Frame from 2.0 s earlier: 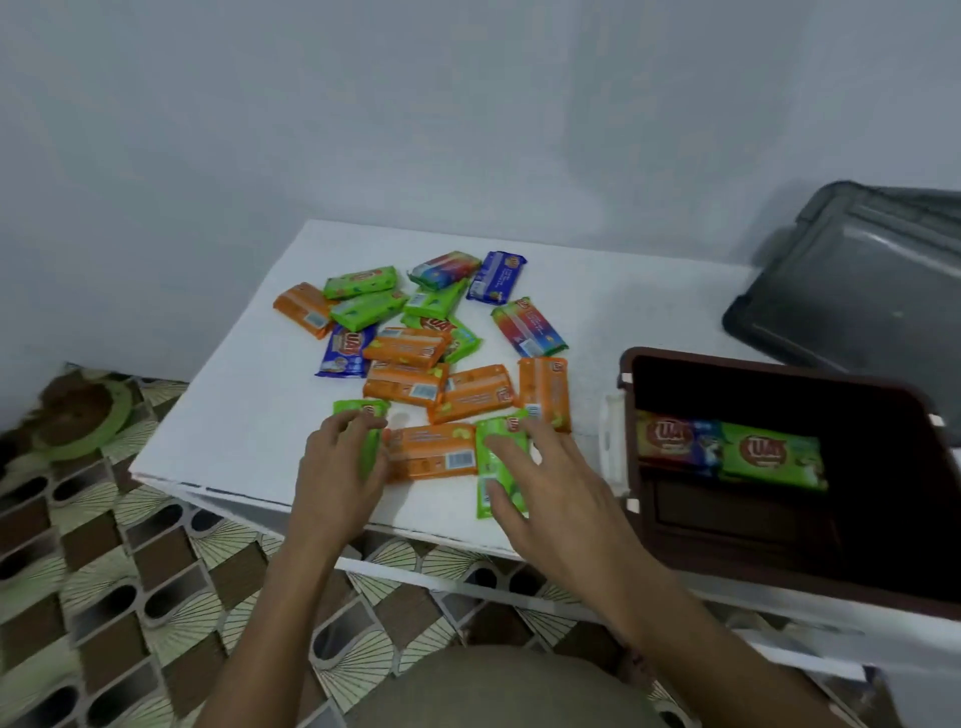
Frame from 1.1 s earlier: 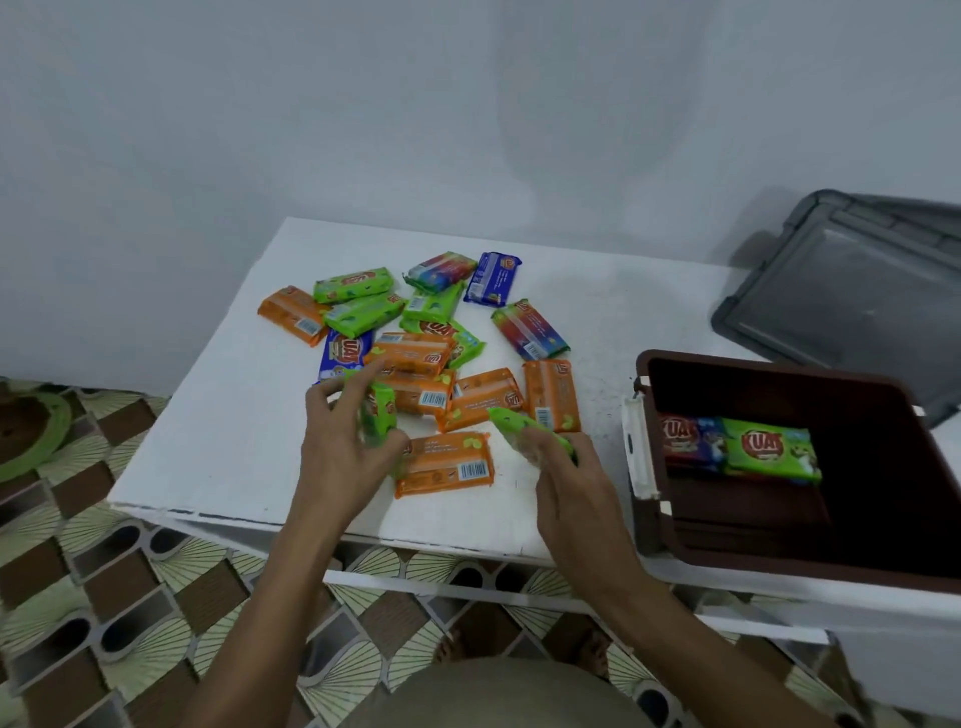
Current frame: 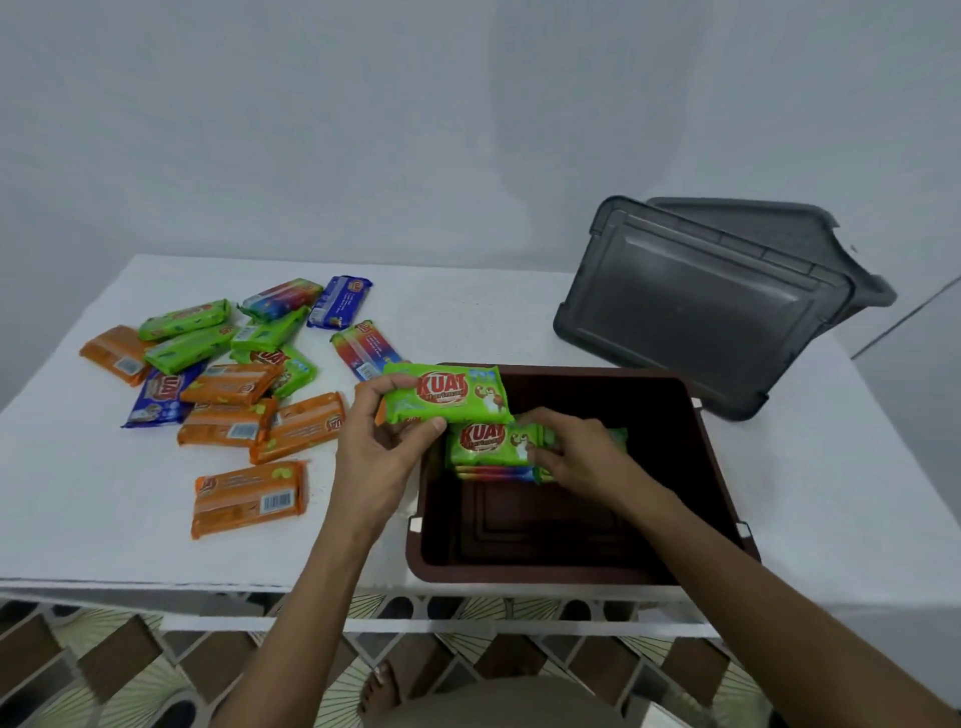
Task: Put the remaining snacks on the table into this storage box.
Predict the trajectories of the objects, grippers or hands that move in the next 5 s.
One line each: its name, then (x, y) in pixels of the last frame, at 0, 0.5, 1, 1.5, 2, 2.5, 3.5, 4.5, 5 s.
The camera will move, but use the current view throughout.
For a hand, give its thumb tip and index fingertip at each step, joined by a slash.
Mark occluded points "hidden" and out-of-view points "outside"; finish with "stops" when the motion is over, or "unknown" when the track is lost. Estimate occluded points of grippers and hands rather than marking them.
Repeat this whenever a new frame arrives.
green snack packet: (446, 393) (580, 417) (576, 443) (612, 441) (612, 441) (612, 441) (612, 441) hidden hidden
orange snack packet: (248, 497) (248, 497) (248, 497) (248, 497) (250, 494) (232, 479) (434, 418) (578, 430) (610, 432)
orange snack packet: (372, 421) (372, 421) (372, 421) (372, 421) (366, 417) (312, 420) (498, 436) stops
left hand: (439, 421)/(420, 384) (498, 428)/(495, 387) (466, 432)/(470, 409) (263, 503)/(270, 472) (207, 531)/(230, 493) (177, 487)/(202, 468) (382, 428)/(395, 406) (453, 446)/(457, 422) (320, 459)/(336, 439)
right hand: (529, 448)/(516, 423) (615, 425)/(605, 413) (602, 444)/(603, 420) (333, 451)/(336, 406) (345, 466)/(342, 441) (342, 459)/(315, 406) (526, 432)/(502, 412) (614, 430)/(602, 414) (415, 423)/(411, 382)

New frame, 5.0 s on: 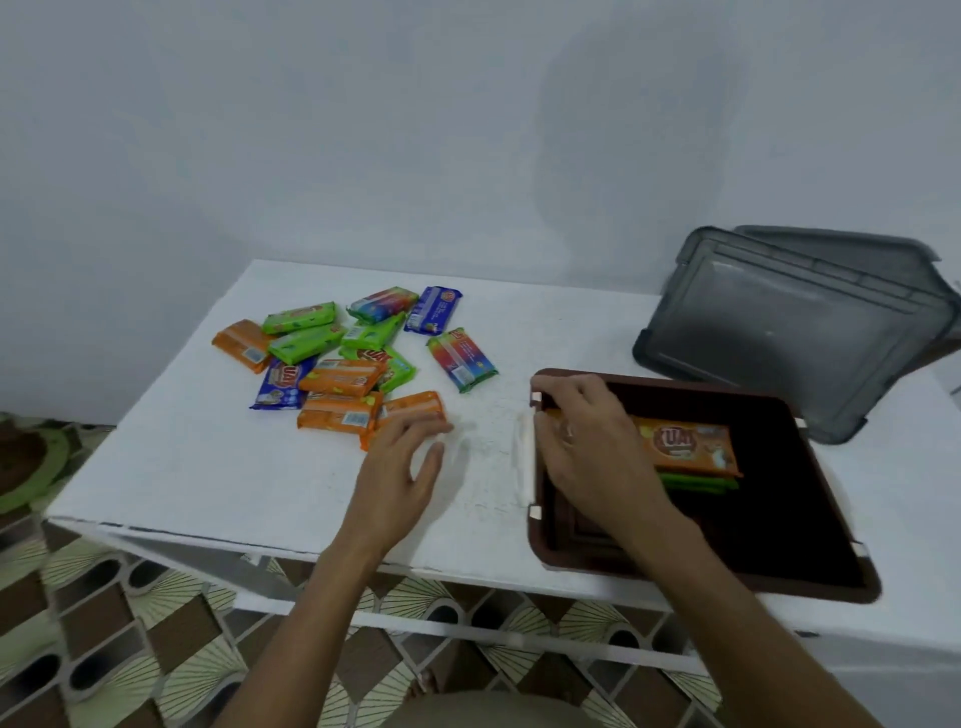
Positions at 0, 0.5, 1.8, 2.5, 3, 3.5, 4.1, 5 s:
orange snack packet: (405, 413) (389, 419) (456, 423) (606, 426) (589, 423) stops
orange snack packet: (339, 411) (344, 414) (359, 441) (503, 385) (565, 407) (663, 417) (674, 438) (681, 436)
left hand: (439, 444)/(452, 429) (350, 434)/(341, 409) (378, 470)/(345, 416) (491, 394)/(480, 374) (552, 419)/(558, 400) (589, 425)/(592, 405) (573, 427)/(579, 422) (336, 409)/(350, 368)
right hand: (538, 416)/(533, 379) (384, 439)/(393, 401) (467, 436)/(473, 381) (622, 423)/(617, 403) (633, 379)/(610, 387) (712, 427)/(699, 409) (709, 433)/(708, 409) (453, 377)/(436, 342)

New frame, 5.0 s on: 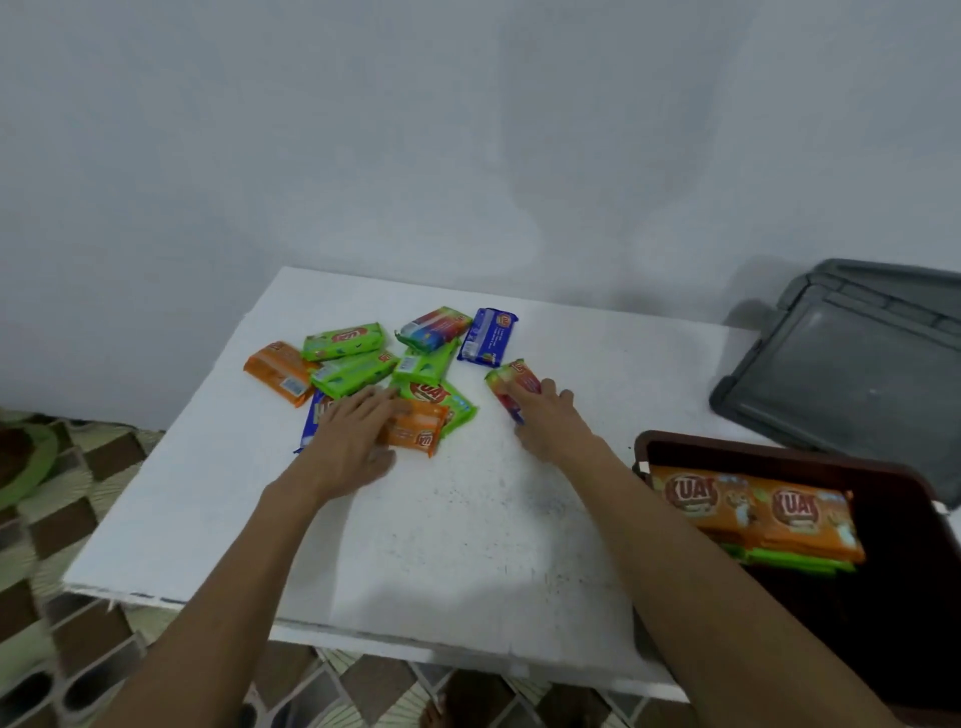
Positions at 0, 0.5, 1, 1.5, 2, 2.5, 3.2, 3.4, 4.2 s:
orange snack packet: (411, 425) (426, 393) (608, 460) (647, 486) (679, 498) (851, 605) (769, 598) (774, 599) (753, 605)
rainbow snack packet: (514, 386) (530, 378) (781, 529) (699, 585) (682, 586) stops
left hand: (392, 454)/(407, 407) (438, 427)/(442, 364) (612, 498)/(589, 448) (655, 518)/(627, 469) (694, 532)/(667, 478) (759, 586)/(742, 529) (693, 560)/(708, 536) (693, 559)/(709, 537) (443, 451)/(441, 432)
right hand: (522, 420)/(501, 379) (564, 365)/(545, 350) (841, 541)/(818, 509) (728, 600)/(702, 572) (805, 532)/(786, 519) (915, 629)/(899, 607) (832, 613)/(818, 597) (835, 604)/(835, 596) (570, 401)/(557, 379)

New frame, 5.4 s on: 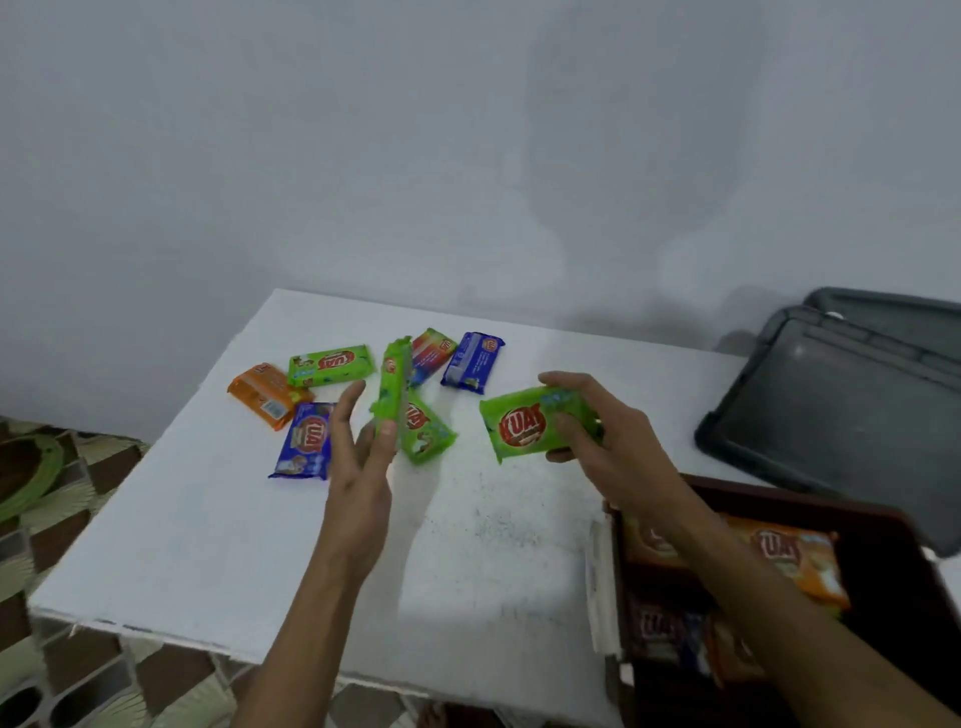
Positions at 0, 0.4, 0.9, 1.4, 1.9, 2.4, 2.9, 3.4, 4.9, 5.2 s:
green snack packet: (393, 383) (605, 481) (652, 535) (677, 544) (830, 659) (774, 653) (798, 649) stops
green snack packet: (538, 422) (759, 524) (720, 655) (678, 633) (678, 633) (678, 633) (678, 633) (678, 633) hidden hidden
green snack packet: (422, 426) (422, 426) (422, 426) (422, 426) (422, 426) (422, 426) (422, 426) (407, 417) (681, 625) (666, 620)
blue snack packet: (308, 440) (308, 440) (308, 440) (308, 440) (308, 440) (308, 440) (308, 440) (323, 430) (647, 537) (663, 539)
left hand: (394, 415)/(363, 374) (630, 527)/(593, 436) (673, 576)/(632, 509) (693, 579)/(658, 505) (696, 590)/(695, 555) (684, 593)/(692, 567) (419, 495)/(419, 479) (345, 438)/(310, 407) (635, 536)/(615, 486) (657, 542)/(631, 485)
right hand: (559, 415)/(542, 382) (793, 524)/(777, 495) (758, 671)/(729, 644) (755, 583)/(751, 583) (882, 675)/(879, 665) (816, 650)/(801, 622) (550, 473)/(549, 451) (399, 450)/(437, 414) (723, 648)/(689, 598) (697, 650)/(674, 605)

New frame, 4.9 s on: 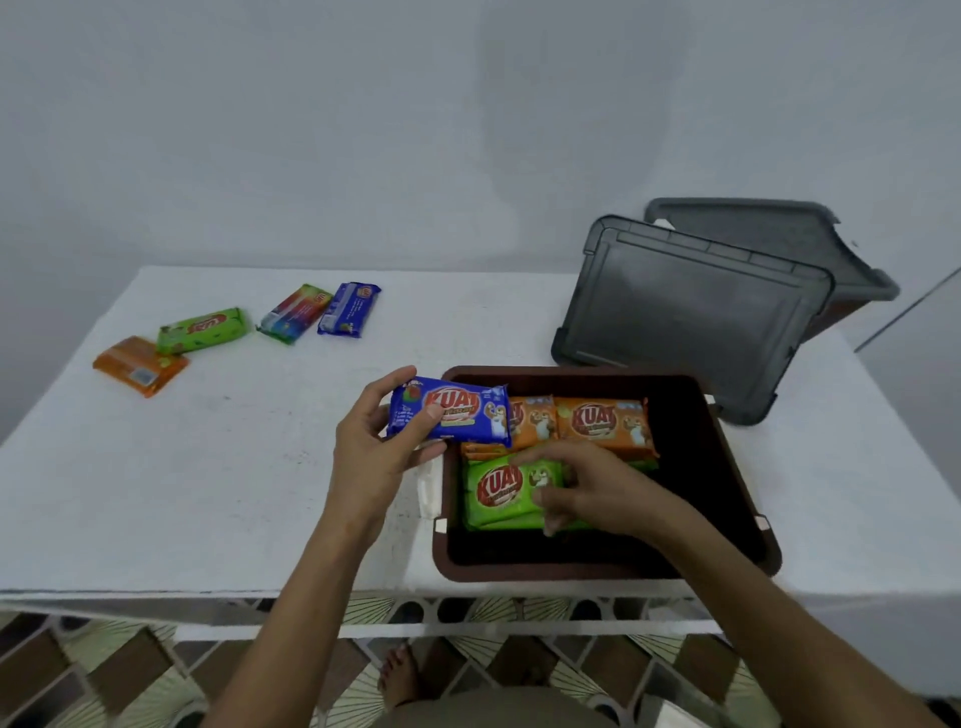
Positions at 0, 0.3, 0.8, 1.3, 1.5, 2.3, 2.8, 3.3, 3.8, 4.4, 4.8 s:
blue snack packet: (449, 410) (463, 409) (596, 444) (603, 496) (606, 495) (606, 495) (606, 495) (606, 495) (606, 495) (606, 495) hidden
rainbow snack packet: (296, 312) (296, 312) (296, 312) (296, 312) (296, 312) (298, 305) (293, 295) (389, 329) (446, 413) (574, 439) (613, 484)
blue snack packet: (348, 309) (348, 309) (348, 309) (348, 309) (348, 309) (346, 304) (352, 297) (517, 355) (513, 482) (511, 500) (511, 500)
left hand: (430, 407)/(414, 370) (446, 408)/(429, 368) (557, 452)/(546, 393) (520, 462)/(512, 426) (521, 460)/(520, 429) (295, 324)/(288, 302) (298, 315)/(292, 263) (412, 353)/(355, 306) (462, 438)/(413, 402) (534, 465)/(511, 426) (509, 467)/(502, 433)
right hand: (530, 494)/(506, 462) (520, 505)/(503, 474) (639, 447)/(625, 423) (623, 491)/(624, 473) (604, 461)/(614, 443) (338, 321)/(319, 311) (353, 293)/(341, 275) (530, 350)/(516, 334) (550, 492)/(517, 463) (607, 435)/(594, 410) (635, 479)/(627, 464)

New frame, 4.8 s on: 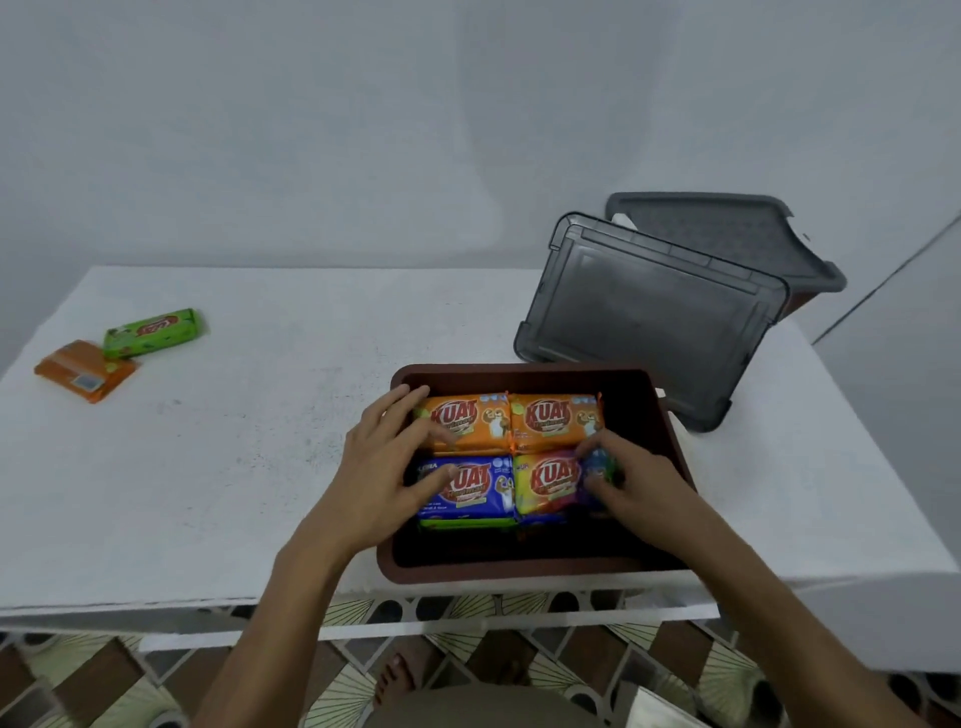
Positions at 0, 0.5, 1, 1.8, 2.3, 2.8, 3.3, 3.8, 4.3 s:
green snack packet: (152, 333) (152, 333) (152, 333) (192, 321) (376, 350) (480, 456) (462, 480) stops
orange snack packet: (84, 371) (84, 371) (84, 371) (122, 346) (266, 355) (371, 401) (376, 414) (434, 424) (573, 472)
left hand: (456, 467)/(453, 432) (370, 442)/(373, 427) (102, 370)/(81, 364) (118, 356)/(92, 335) (260, 365)/(256, 352) (373, 431)/(380, 413) (373, 450)/(375, 424) (429, 465)/(442, 421) (438, 457)/(445, 436)
right hand: (586, 474)/(578, 460) (449, 388)/(458, 369) (170, 336)/(169, 314) (169, 324)/(165, 279) (380, 313)/(371, 302) (504, 455)/(495, 436) (491, 496)/(478, 459) (469, 408)/(457, 389) (605, 480)/(594, 457)

